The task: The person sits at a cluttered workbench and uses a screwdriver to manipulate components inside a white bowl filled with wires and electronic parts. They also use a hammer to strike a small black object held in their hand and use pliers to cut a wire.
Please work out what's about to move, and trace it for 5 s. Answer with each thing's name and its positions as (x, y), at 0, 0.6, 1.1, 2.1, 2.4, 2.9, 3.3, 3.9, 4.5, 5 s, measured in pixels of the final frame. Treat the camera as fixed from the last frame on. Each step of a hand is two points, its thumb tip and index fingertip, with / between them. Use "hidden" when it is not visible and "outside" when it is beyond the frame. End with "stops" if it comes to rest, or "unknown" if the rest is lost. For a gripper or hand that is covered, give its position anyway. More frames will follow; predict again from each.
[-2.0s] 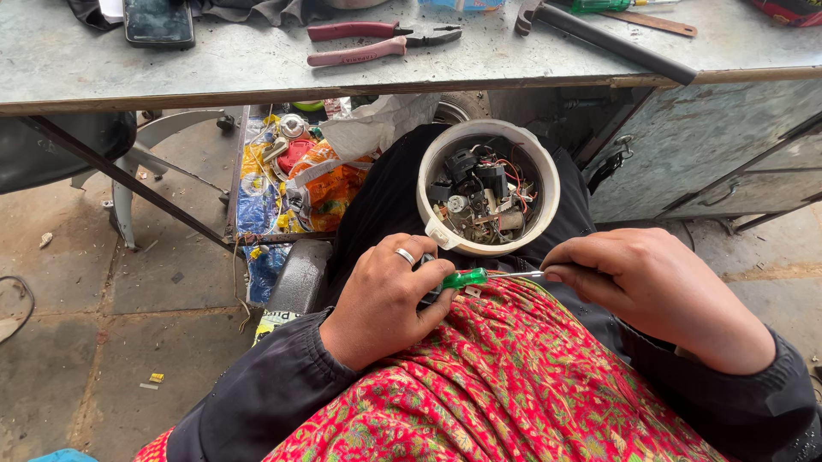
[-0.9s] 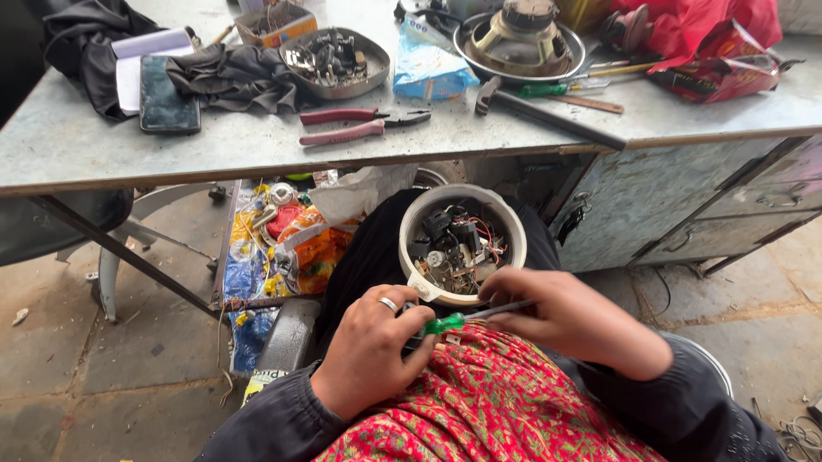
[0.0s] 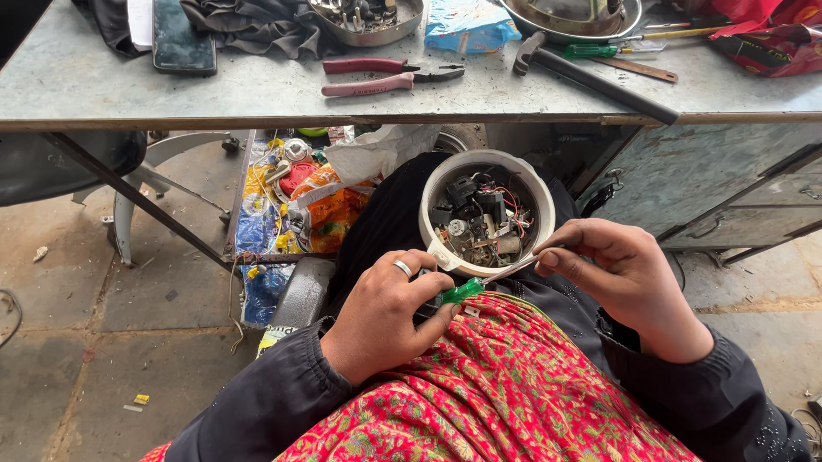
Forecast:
green-handled screwdriver: (480, 284) (482, 292) (486, 310) (482, 180) (456, 144) (438, 148) (440, 148) (440, 149) stops
black-handled claw hammer: (593, 82) (593, 82) (593, 82) (593, 82) (593, 82) (580, 93) (584, 98) (523, 98) (528, 105) (529, 121)
small round black component: (429, 294) (429, 303) (432, 282) (437, 249) (427, 211) (415, 206) (421, 206) (423, 207) stops
left hand: (451, 307)/(448, 285) (455, 318)/(453, 295) (472, 343)/(465, 322) (467, 214)/(480, 223) (446, 166)/(459, 179) (425, 166)/(442, 184) (425, 166)/(442, 182) (427, 166)/(444, 182) stops
right hand: (552, 257)/(542, 252) (544, 275)/(540, 266) (515, 280)/(503, 261) (545, 131)/(541, 118) (564, 110)/(576, 79) (561, 96)/(566, 68) (570, 94)/(578, 70) (516, 108)/(508, 71) (512, 111)/(503, 74) (509, 122)/(493, 90)

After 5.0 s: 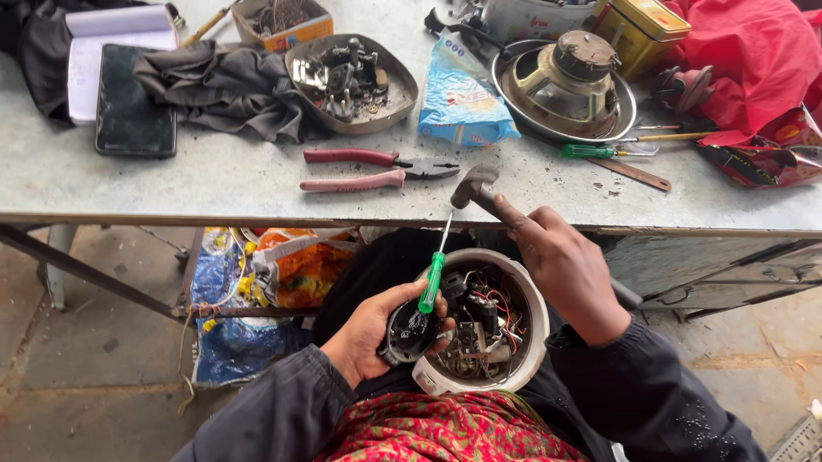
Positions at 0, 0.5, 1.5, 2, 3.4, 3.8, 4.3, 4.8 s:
green-handled screwdriver: (438, 259) (433, 261) (499, 361) (517, 415) outside outside outside outside
black-handled claw hammer: (539, 241) (566, 209) (587, 224) stops
small round black component: (410, 331) (402, 332) hidden hidden outside outside outside hidden
left hand: (419, 280)/(436, 301) (415, 280)/(430, 304) (469, 403)/(474, 394) (481, 459)/(480, 452) (408, 422)/(461, 423) (403, 447)/(455, 435) outside/(443, 447) outside
right hand: (516, 238)/(501, 199) (538, 201)/(532, 168) (566, 295)/(544, 289) (603, 330)/(576, 328) outside outside outside outside

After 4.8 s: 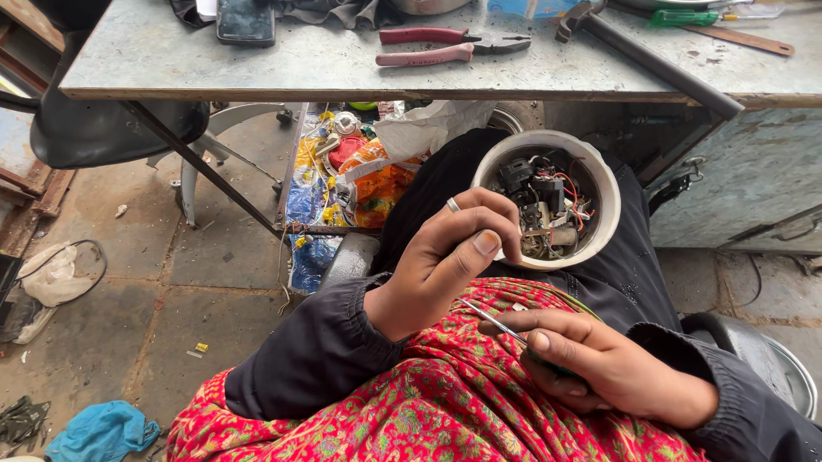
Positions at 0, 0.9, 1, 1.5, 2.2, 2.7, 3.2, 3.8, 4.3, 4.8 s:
green-handled screwdriver: (529, 346) (541, 330) (530, 335) (536, 345) (539, 323) (563, 312) (581, 321) (579, 318) stops
small round black component: hidden hidden hidden hidden hidden (488, 277) (488, 289) (481, 291) (483, 299) (497, 309)
left hand: (493, 237)/(512, 258) (483, 236)/(501, 252) (479, 239)/(499, 253) (482, 255)/(503, 260) (480, 236)/(501, 246) (465, 215)/(528, 237) (477, 226)/(533, 257) (494, 245)/(523, 260) (503, 255)/(524, 260) (503, 263)/(526, 280)
right hand: (541, 338)/(495, 323) (537, 351)/(498, 303) (537, 350)/(491, 308) (541, 367)/(494, 319) (554, 361)/(503, 308) (574, 335)/(547, 295) (592, 334)/(564, 304) (585, 337)/(562, 301) (584, 336)/(553, 293) (585, 341)/(556, 289)

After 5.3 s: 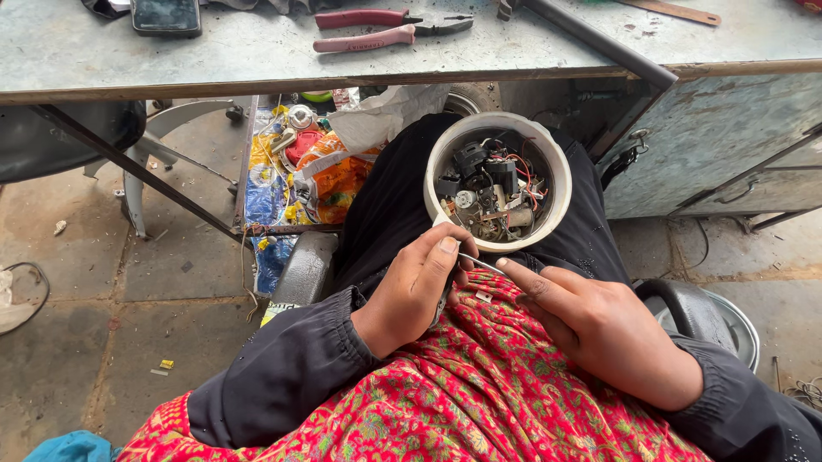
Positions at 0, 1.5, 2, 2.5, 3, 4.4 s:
green-handled screwdriver: (524, 284) (534, 284) (537, 297) (625, 138) (630, 43) (625, 33)
black-handled claw hammer: (586, 36) (586, 36) (586, 36) (586, 36) (586, 36) (561, 60)
small round black component: (446, 290) (441, 295) (438, 271) (432, 222) (454, 105) (495, 32)
left hand: (450, 242)/(474, 256) (452, 248)/(483, 253) (424, 208)/(483, 232) (450, 227)/(448, 183) (457, 113)/(457, 72) (494, 27)/(486, 16)
right hand: (536, 319)/(505, 262) (546, 310)/(524, 261) (546, 318)/(526, 284) (627, 154)/(624, 125) (635, 48)/(633, 26) (588, 125)/(587, 78)

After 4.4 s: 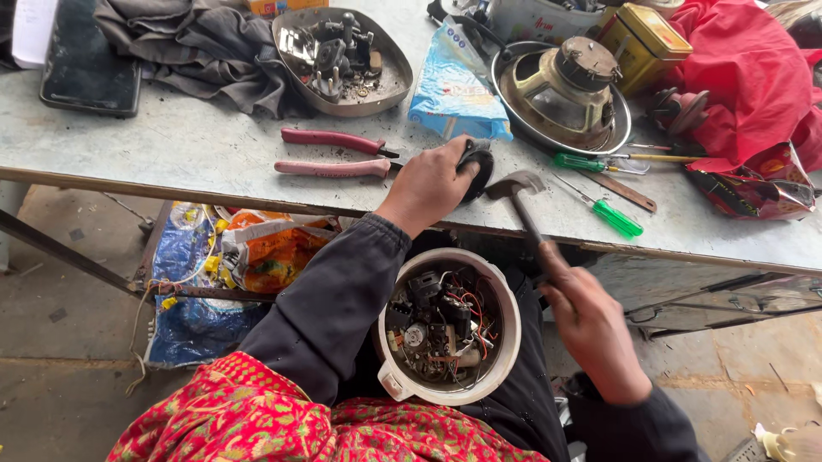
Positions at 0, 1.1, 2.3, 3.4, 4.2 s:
black-handled claw hammer: (542, 249) (535, 258) (568, 275) (536, 252) (561, 263)
right hand: (553, 291)/(559, 247) (548, 300)/(553, 252) (555, 313)/(578, 262) (540, 288)/(545, 241) (551, 295)/(559, 244)

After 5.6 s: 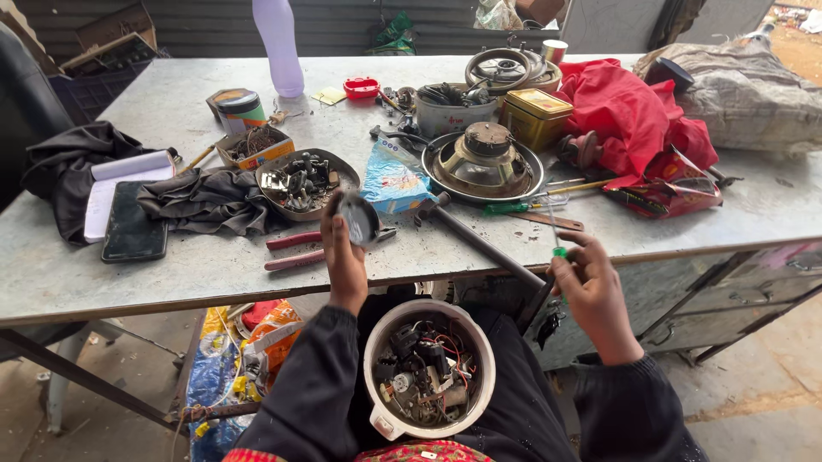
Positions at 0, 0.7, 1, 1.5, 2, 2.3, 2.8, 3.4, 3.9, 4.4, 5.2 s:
green-handled screwdriver: (559, 250) outside outside (454, 457) outside outside outside outside outside outside outside
small round black component: (357, 219) (371, 344) (339, 370) (323, 432) (325, 449) (323, 459) outside (362, 458) (365, 413) (347, 431) (315, 439)
left hand: (338, 219)/(337, 192) (331, 332)/(366, 267) (283, 344)/(336, 294) (274, 423)/(331, 355) (232, 441)/(355, 374) (229, 459)/(362, 380) outside/(393, 453) (362, 443)/(410, 415) (363, 389)/(398, 347) (325, 444)/(377, 333) (273, 381)/(329, 387)
right hand: (558, 261)/(560, 238) outside/(394, 445) outside/(419, 429) (473, 456)/(441, 413) outside/(425, 432) outside/(426, 432) outside/(410, 431) outside/(412, 438) outside/(405, 435) outside/(428, 454) outside/(449, 445)

